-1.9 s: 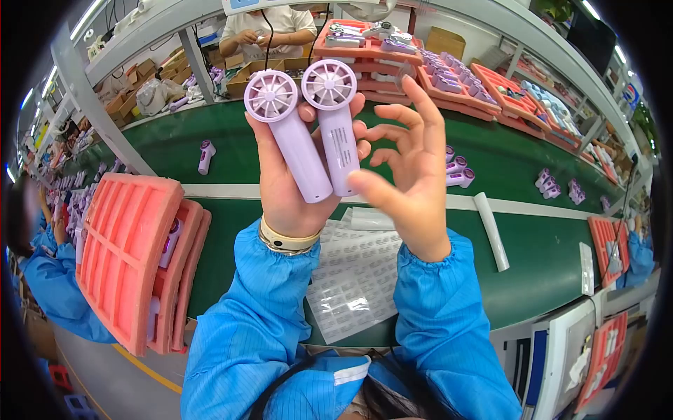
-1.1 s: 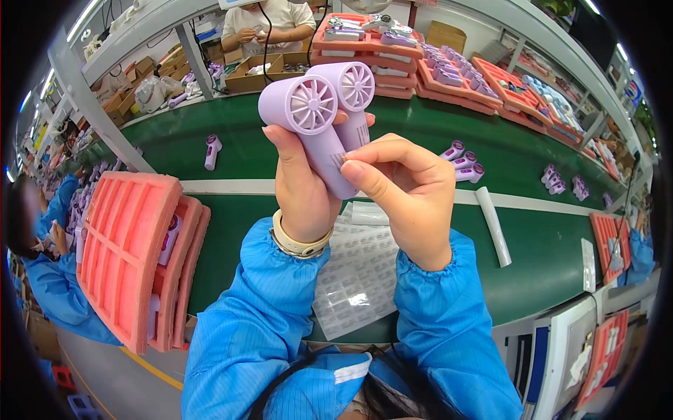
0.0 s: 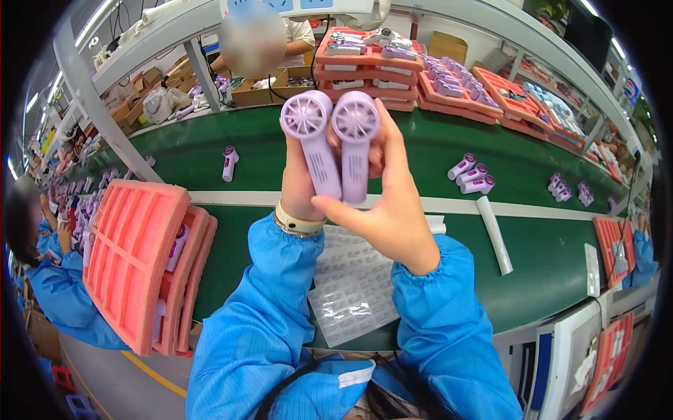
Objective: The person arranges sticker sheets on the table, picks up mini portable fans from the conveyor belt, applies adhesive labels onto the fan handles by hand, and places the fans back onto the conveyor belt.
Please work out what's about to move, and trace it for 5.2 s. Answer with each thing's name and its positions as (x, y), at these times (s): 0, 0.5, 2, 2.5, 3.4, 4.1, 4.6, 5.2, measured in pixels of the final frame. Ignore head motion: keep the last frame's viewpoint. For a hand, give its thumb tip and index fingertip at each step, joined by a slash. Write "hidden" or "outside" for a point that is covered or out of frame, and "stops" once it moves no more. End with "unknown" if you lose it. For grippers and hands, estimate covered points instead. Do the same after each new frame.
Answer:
purple mini fan: (312, 142) (354, 168) (421, 183) stops
purple mini fan: (355, 142) (340, 159) (408, 176) stops
curled white backing sheet: (434, 225) (434, 225) (434, 225) (434, 225) (434, 225) (434, 225) (434, 225) (366, 203)
left hand: (277, 124)/(335, 139) (343, 179)/(335, 166) (336, 171)/(334, 169) (339, 177)/(338, 175) (341, 178)/(339, 177) unknown
right hand: (323, 200)/(378, 103) (386, 162)/(435, 94) (388, 184)/(387, 180) (388, 183)/(387, 180) (388, 184)/(387, 182) (387, 184)/(386, 182) (387, 182)/(388, 181) (389, 185)/(388, 175)

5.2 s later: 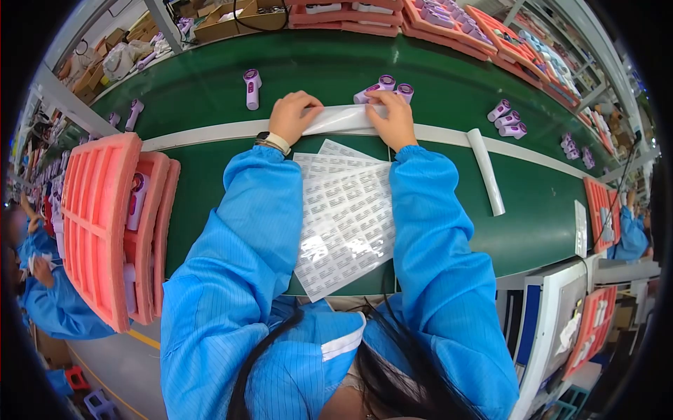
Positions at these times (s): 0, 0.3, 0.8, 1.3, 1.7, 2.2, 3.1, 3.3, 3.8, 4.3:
purple mini fan: (252, 89) (252, 89) (252, 89) (252, 89) (252, 89) (252, 89) (252, 89) (281, 84) (306, 78) (303, 88)
curled white backing sheet: (343, 118) (339, 120) (340, 115) (336, 110) (328, 109) (330, 113) (328, 141) stops
left hand: (319, 108)/(318, 108) (319, 106)/(317, 108) (320, 113)/(321, 107) (306, 105)/(316, 97) (307, 104)/(315, 99) (313, 110)/(319, 103) (301, 92)/(314, 104) (297, 82)/(287, 83) (304, 88)/(302, 80) (308, 92)/(323, 89)
right hand: (370, 108)/(368, 97) (366, 115)/(364, 107) (367, 108)/(370, 105) (363, 112)/(364, 101) (365, 104)/(367, 101) (377, 97)/(376, 96) (397, 94)/(396, 90) (383, 96)/(381, 91) (366, 99)/(364, 91) (369, 104)/(365, 99)

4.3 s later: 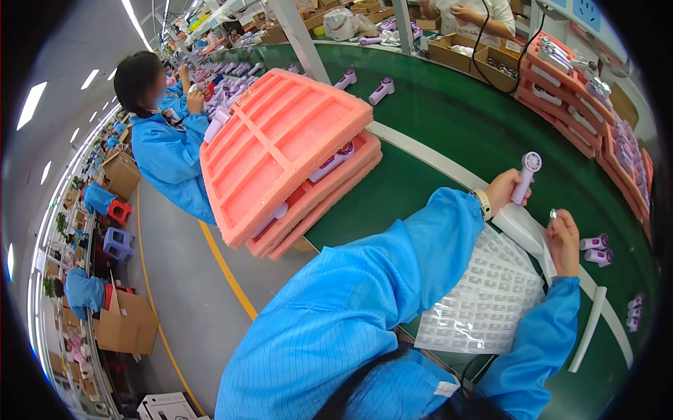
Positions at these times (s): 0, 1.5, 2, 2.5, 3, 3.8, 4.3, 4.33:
purple mini fan: (526, 176) (546, 198) (548, 199) (543, 190) (549, 190) (563, 205) stops
curled white backing sheet: (526, 233) (526, 233) (526, 233) (526, 233) (526, 233) (547, 233) (540, 226) (540, 228)
left hand: (520, 177)/(529, 181) (527, 167)/(539, 192) (528, 168)/(540, 194) (522, 163)/(533, 185) (523, 192)/(527, 164) (530, 212)/(538, 201) stops
right hand: (556, 221)/(555, 214) (534, 200)/(534, 200) (534, 199)/(535, 202) (523, 205)/(529, 210) (555, 206)/(559, 208) (504, 242)/(502, 233) (529, 235)/(529, 234) (534, 235)/(535, 234)

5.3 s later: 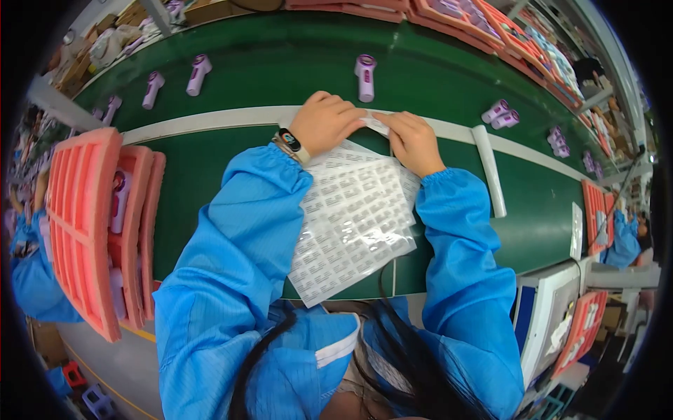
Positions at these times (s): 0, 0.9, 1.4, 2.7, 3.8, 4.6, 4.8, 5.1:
purple mini fan: (198, 75) (198, 75) (198, 75) (226, 64) outside (331, 12) (335, 12) (351, 24)
curled white backing sheet: (373, 123) (368, 127) (370, 122) (507, 179) (515, 197) stops
left hand: (360, 125)/(365, 114) (348, 122)/(359, 114) (351, 121)/(361, 112) (241, 73)/(218, 68) (296, 1)/(362, 12) (311, 13)/(384, 28) (313, 11)/(374, 20) (324, 25)/(376, 26)
right hand: (390, 129)/(377, 117) (379, 130)/(380, 118) (387, 125)/(382, 114) (516, 213)/(535, 194) (355, 55)/(355, 48) (342, 53)/(390, 65) (330, 63)/(380, 65) (339, 64)/(388, 63)

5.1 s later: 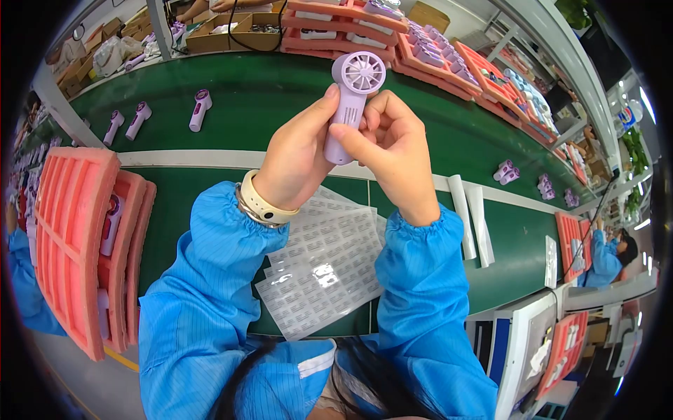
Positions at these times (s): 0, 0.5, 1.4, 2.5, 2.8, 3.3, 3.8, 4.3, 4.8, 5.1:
purple mini fan: (350, 105) (325, 116) (337, 151) stops
clear sticker sheet: (324, 262) (324, 262) (323, 243) (322, 239) (322, 240) (323, 240) (321, 250) (320, 258) (323, 248) (324, 256)
left hand: (322, 90)/(367, 92) (318, 124)/(317, 104) (302, 234)/(302, 213) (303, 211)/(298, 201) (300, 208)/(295, 204) (302, 212)/(298, 207) (308, 224)/(306, 219) (310, 234)/(309, 227) (305, 223)/(303, 218) (316, 234)/(315, 228)
right hand: (333, 131)/(374, 131) (395, 122)/(411, 121) (350, 228)/(354, 213) (361, 207)/(357, 200) (359, 208)/(357, 205) (353, 217)/(356, 209) (344, 228)/(351, 221) (339, 239)/(344, 236) (364, 226)/(365, 214) (345, 239)/(349, 231)

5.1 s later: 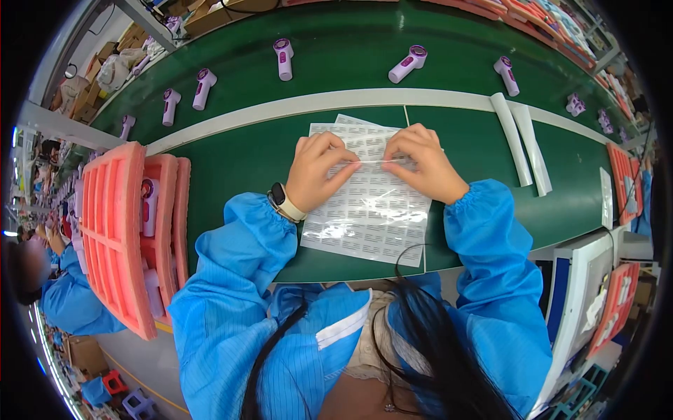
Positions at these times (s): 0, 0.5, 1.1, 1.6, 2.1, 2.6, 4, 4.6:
purple mini fan: (284, 59) (284, 59) (284, 59) (284, 59) (284, 59) (284, 59) (284, 59) (306, 38)
purple mini fan: (203, 88) (203, 88) (203, 88) (203, 88) (203, 88) (203, 88) (261, 60) (279, 44)
clear sticker sheet: (368, 191) (372, 190) (371, 174) (371, 176) (370, 181) (374, 184) (376, 176) (363, 174)
left hand: (355, 168)/(352, 161) (352, 166)/(349, 159) (338, 151)/(334, 146) (340, 150)/(337, 148) (339, 153)/(336, 149) (353, 162)/(351, 157) (288, 63)/(265, 68) (294, 60)/(279, 53)
right hand: (387, 169)/(390, 160) (389, 167)/(390, 157) (421, 139)/(421, 134) (412, 145)/(405, 130) (403, 156)/(388, 130) (391, 164)/(374, 134) (405, 165)/(393, 134) (406, 160)/(395, 132)

